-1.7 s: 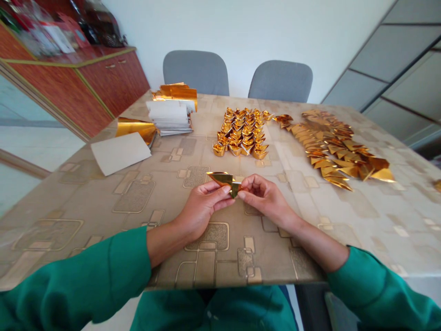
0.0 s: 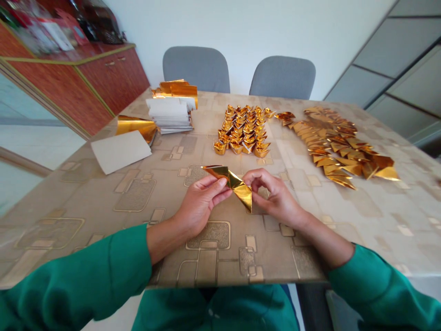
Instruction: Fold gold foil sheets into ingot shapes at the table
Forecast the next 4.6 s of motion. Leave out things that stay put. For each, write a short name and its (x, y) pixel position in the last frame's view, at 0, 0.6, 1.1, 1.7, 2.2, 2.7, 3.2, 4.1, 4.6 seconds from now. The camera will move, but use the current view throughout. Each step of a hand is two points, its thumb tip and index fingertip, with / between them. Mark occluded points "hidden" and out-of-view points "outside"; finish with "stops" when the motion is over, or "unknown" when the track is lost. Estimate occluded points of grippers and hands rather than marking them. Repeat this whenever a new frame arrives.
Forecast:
left hand: (230, 180)/(229, 177) (229, 179)/(226, 180) (232, 182)/(230, 184) (237, 189)/(239, 187) (239, 191)/(239, 188) (237, 185)/(235, 184) (236, 185)/(234, 184) (234, 181)/(230, 181) (234, 182)/(232, 180)
right hand: (249, 193)/(244, 185) (248, 197)/(240, 196) (245, 198)/(239, 198) (243, 193)/(245, 197) (244, 192)/(245, 195) (239, 191)/(244, 195) (239, 193)/(244, 191) (244, 186)/(245, 187) (240, 190)/(245, 193)

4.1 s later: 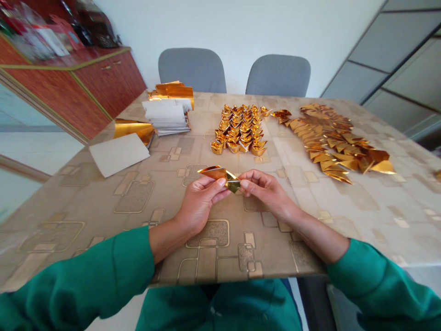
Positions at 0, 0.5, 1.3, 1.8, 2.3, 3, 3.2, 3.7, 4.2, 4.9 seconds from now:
gold foil ingot: (223, 177) (225, 177) (226, 175) (229, 174) (231, 175) (228, 173) (230, 181) (233, 185) (232, 185) (231, 188)
left hand: (230, 180)/(227, 180) (231, 181)/(229, 178) (229, 180)/(216, 183) (233, 185)/(224, 177) (232, 183)/(233, 178) (225, 176)/(226, 174) (231, 178)/(224, 178) (231, 180)/(226, 181) (231, 182)/(226, 184) (230, 185)/(225, 185)
right hand: (241, 183)/(242, 185) (237, 188)/(243, 191) (234, 192)/(241, 198) (236, 191)/(246, 196) (241, 183)/(244, 196) (251, 174)/(247, 187) (237, 188)/(238, 174) (240, 187)/(241, 180) (239, 198)/(235, 196) (239, 201)/(235, 199)

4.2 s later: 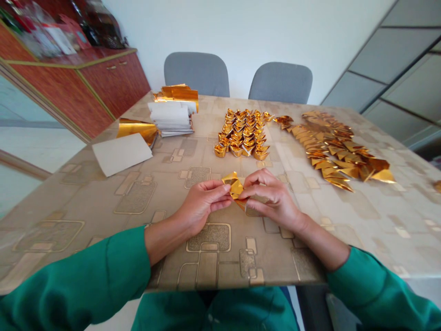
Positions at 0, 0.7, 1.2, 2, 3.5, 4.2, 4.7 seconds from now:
left hand: (234, 186)/(229, 187) (233, 189)/(228, 189) (238, 189)/(238, 190) (240, 195)/(239, 191) (238, 189)/(230, 193) (237, 190)/(230, 190) (241, 194)/(234, 197)
right hand: (242, 202)/(238, 200) (242, 205)/(238, 203) (245, 191)/(250, 195) (248, 189)/(251, 196) (245, 191)/(249, 196) (243, 192)/(248, 194) (242, 194)/(248, 197)

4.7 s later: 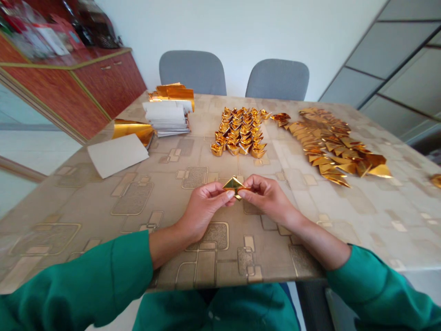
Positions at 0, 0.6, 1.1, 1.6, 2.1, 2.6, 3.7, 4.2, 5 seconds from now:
gold foil ingot: (234, 187) (237, 191) (235, 190) (234, 189) (235, 187) (237, 179) (242, 203) (242, 202) (236, 198)
left hand: (238, 193)/(231, 196) (239, 196)/(234, 198) (236, 190)/(229, 193) (235, 188)/(228, 192) (234, 186)/(226, 188) (233, 186)/(228, 187) (240, 201)/(238, 204) (237, 201)/(238, 206) (234, 194)/(228, 190)
right hand: (238, 192)/(245, 195) (240, 191)/(245, 197) (237, 197)/(243, 198) (243, 187)/(248, 195) (238, 195)/(244, 194) (242, 186)/(249, 187) (245, 199)/(248, 207) (249, 193)/(248, 205) (243, 192)/(255, 206)

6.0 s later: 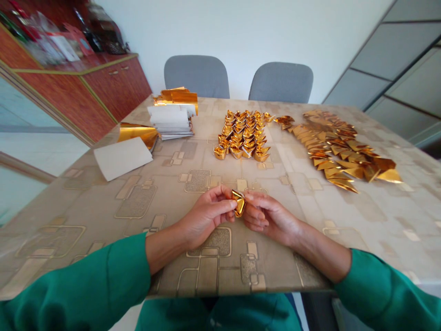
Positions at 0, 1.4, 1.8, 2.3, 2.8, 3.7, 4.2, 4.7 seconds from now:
gold foil ingot: (238, 203) (272, 160) (280, 134) (268, 119) stops
gold foil sheet with white back: (123, 158) (123, 158) (123, 158) (123, 158) (128, 155) (213, 166) (244, 168) (234, 178)
gold foil sheet with white back: hidden hidden hidden hidden hidden hidden (201, 179) (168, 174)
left hand: (242, 203)/(232, 200) (234, 201)/(237, 188) (191, 184)/(195, 173) (144, 161)/(145, 156) (144, 167)/(142, 159) (194, 167)/(189, 164) (212, 176)/(201, 175) (161, 157)/(155, 137)
right hand: (246, 196)/(253, 208) (280, 166)/(275, 162) (286, 136)/(283, 134) (273, 122)/(272, 120) (285, 123)/(284, 119) (252, 184)/(248, 168) (257, 175)/(263, 184) (255, 178)/(258, 179)

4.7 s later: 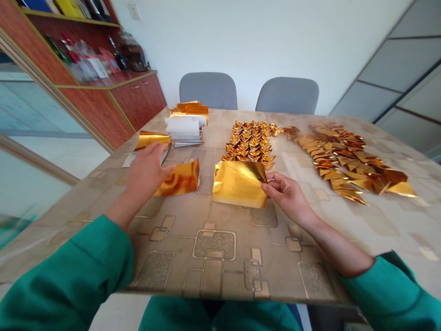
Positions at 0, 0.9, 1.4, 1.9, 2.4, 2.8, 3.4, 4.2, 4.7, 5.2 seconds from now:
gold foil sheet with white back: (240, 184) (245, 210) (244, 206) stops
left hand: (174, 163)/(170, 144) (235, 230)/(229, 229) (229, 204)/(231, 202) (244, 250)/(246, 213) (245, 252)/(245, 214) (244, 250)/(247, 212) (243, 249)/(247, 214) (211, 250)/(226, 218) (226, 241)/(234, 223) (231, 230)/(239, 220)
right hand: (260, 185)/(263, 186) (270, 225)/(268, 221) (258, 199)/(261, 205) (255, 197)/(261, 201) (255, 196)/(260, 200) (256, 195)/(261, 200) (259, 229)/(254, 216) (261, 226)/(255, 219) (256, 229)/(253, 219) (280, 217)/(279, 220)

